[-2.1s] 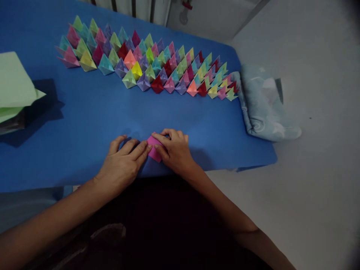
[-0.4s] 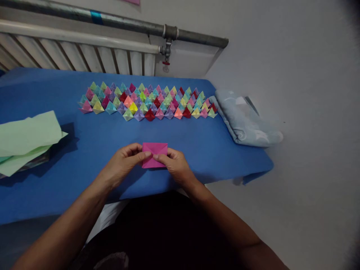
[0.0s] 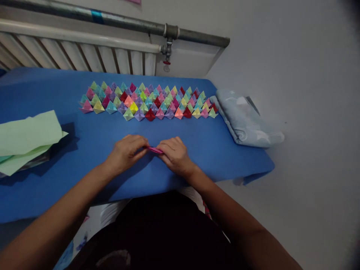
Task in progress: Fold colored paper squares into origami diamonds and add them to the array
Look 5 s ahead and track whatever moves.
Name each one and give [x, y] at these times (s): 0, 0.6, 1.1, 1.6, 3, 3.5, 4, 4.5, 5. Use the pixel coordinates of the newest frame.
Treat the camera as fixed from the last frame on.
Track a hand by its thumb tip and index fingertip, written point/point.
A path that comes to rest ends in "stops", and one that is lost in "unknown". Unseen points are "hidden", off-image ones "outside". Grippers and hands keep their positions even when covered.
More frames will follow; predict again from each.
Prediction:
pink folded origami paper: [155, 151] [155, 166] [155, 162] [155, 162] [155, 161] [155, 159] [158, 162] stops
left hand: [148, 148]/[149, 150] [148, 166]/[150, 168] [148, 167]/[149, 169] [148, 162]/[145, 166] [143, 171]/[155, 168] [147, 171]/[153, 164] [156, 164]/[156, 162] stops
right hand: [155, 151]/[154, 153] [159, 167]/[155, 169] [164, 165]/[162, 167] [164, 162]/[165, 167] [157, 178]/[153, 166] [157, 176]/[153, 166] [165, 164]/[160, 162] [164, 162]/[161, 163] [163, 161]/[161, 164]

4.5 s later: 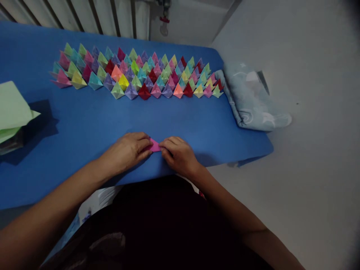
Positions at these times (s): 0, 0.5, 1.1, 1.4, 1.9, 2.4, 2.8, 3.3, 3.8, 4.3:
pink folded origami paper: [155, 146] [157, 146] [152, 130] [146, 126] [142, 124] [141, 126] [139, 127] [140, 134] [133, 139] [136, 144]
left hand: [152, 149]/[152, 148] [153, 147]/[151, 148] [145, 130]/[144, 137] [140, 128]/[141, 134] [138, 126]/[140, 126] [137, 124]/[138, 118] [140, 127]/[139, 119] [129, 127]/[127, 125] [131, 129]/[123, 125] [136, 130]/[134, 135]
right hand: [161, 147]/[157, 148] [160, 146]/[158, 149] [151, 132]/[151, 117] [147, 131]/[147, 129] [147, 128]/[142, 129] [147, 128]/[139, 118] [150, 130]/[138, 125] [151, 134]/[136, 134] [141, 131]/[139, 134] [134, 136]/[142, 145]

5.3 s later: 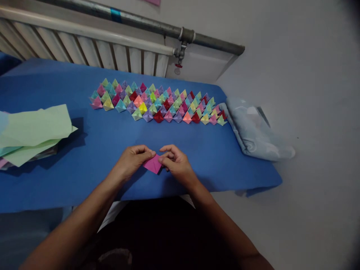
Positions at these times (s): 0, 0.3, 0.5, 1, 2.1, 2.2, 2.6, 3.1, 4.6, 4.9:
left hand: [158, 152]/[153, 157] [158, 157]/[158, 159] [155, 158]/[159, 160] [153, 161]/[156, 161] [154, 170]/[156, 168] [154, 170]/[156, 168] [154, 170]/[156, 167] [152, 168]/[155, 166] [158, 165]/[157, 165] [158, 160]/[155, 166]
right hand: [159, 158]/[160, 152] [161, 161]/[161, 162] [162, 163]/[158, 166] [161, 165]/[156, 163] [163, 171]/[156, 167] [163, 171]/[157, 168] [161, 169]/[157, 167] [162, 168]/[158, 167] [163, 162]/[162, 166] [163, 161]/[163, 166]

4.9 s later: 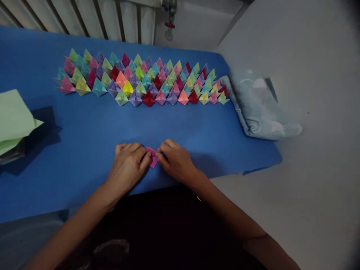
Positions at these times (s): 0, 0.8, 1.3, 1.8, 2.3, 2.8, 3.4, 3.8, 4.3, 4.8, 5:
pink folded origami paper: [152, 157] [152, 157] [151, 157] [151, 157] [151, 157] [151, 157] [150, 160] [152, 151] [156, 153] [155, 155] [157, 147]
left hand: [151, 152]/[149, 158] [149, 149]/[145, 154] [148, 163]/[153, 157] [150, 166]/[155, 158] [144, 167]/[148, 158] [144, 164]/[145, 158] [149, 155]/[150, 153] [152, 150]/[144, 147] [158, 153]/[148, 150] [156, 160]/[153, 155] [153, 148]/[155, 149]
right hand: [157, 152]/[157, 156] [156, 150]/[157, 153] [157, 150]/[157, 152] [156, 149]/[157, 152] [159, 149]/[163, 151] [158, 150]/[162, 150] [162, 148]/[165, 150] [165, 148]/[165, 148] [154, 155]/[148, 152] [155, 156]/[155, 160] [157, 150]/[156, 151]

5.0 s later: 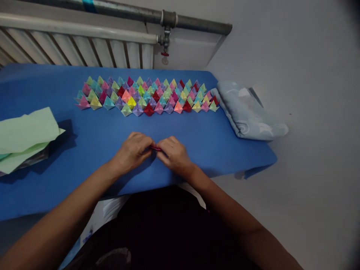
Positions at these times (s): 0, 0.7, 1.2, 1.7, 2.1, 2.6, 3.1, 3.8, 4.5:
pink folded origami paper: [156, 148] [152, 156] [153, 156] [154, 155] [154, 155] [153, 151] stops
left hand: [152, 148]/[154, 150] [147, 160]/[154, 153] [148, 158]/[152, 158] [148, 158]/[154, 156] [149, 158]/[153, 156] [151, 155]/[151, 155] [153, 149]/[150, 156] [148, 152]/[149, 151] [138, 162]/[151, 158]
right hand: [156, 150]/[155, 152] [158, 158]/[153, 154] [159, 160]/[153, 155] [159, 160]/[154, 156] [159, 158]/[157, 157] [158, 153]/[158, 156] [158, 150]/[159, 154] [158, 150]/[159, 154] [160, 151]/[163, 153]

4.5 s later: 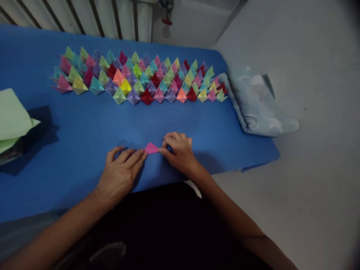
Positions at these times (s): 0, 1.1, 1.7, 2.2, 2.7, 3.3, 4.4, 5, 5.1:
pink folded origami paper: [151, 149] [157, 149] [149, 139] [139, 108] [141, 111] [141, 110] [142, 110] [145, 109] [146, 108]
left hand: [136, 161]/[150, 155] [153, 150]/[152, 152] [147, 142]/[147, 147] [142, 111]/[143, 112] [139, 111]/[141, 111] [139, 109]/[141, 106] [144, 112]/[142, 101] [147, 113]/[142, 119] [147, 112]/[143, 119]
right hand: [160, 147]/[163, 149] [164, 144]/[166, 146] [170, 139]/[172, 141] [139, 109]/[141, 112] [141, 114]/[141, 110] [145, 108]/[139, 107] [142, 104]/[144, 108] [142, 102]/[147, 111] [143, 102]/[147, 112]

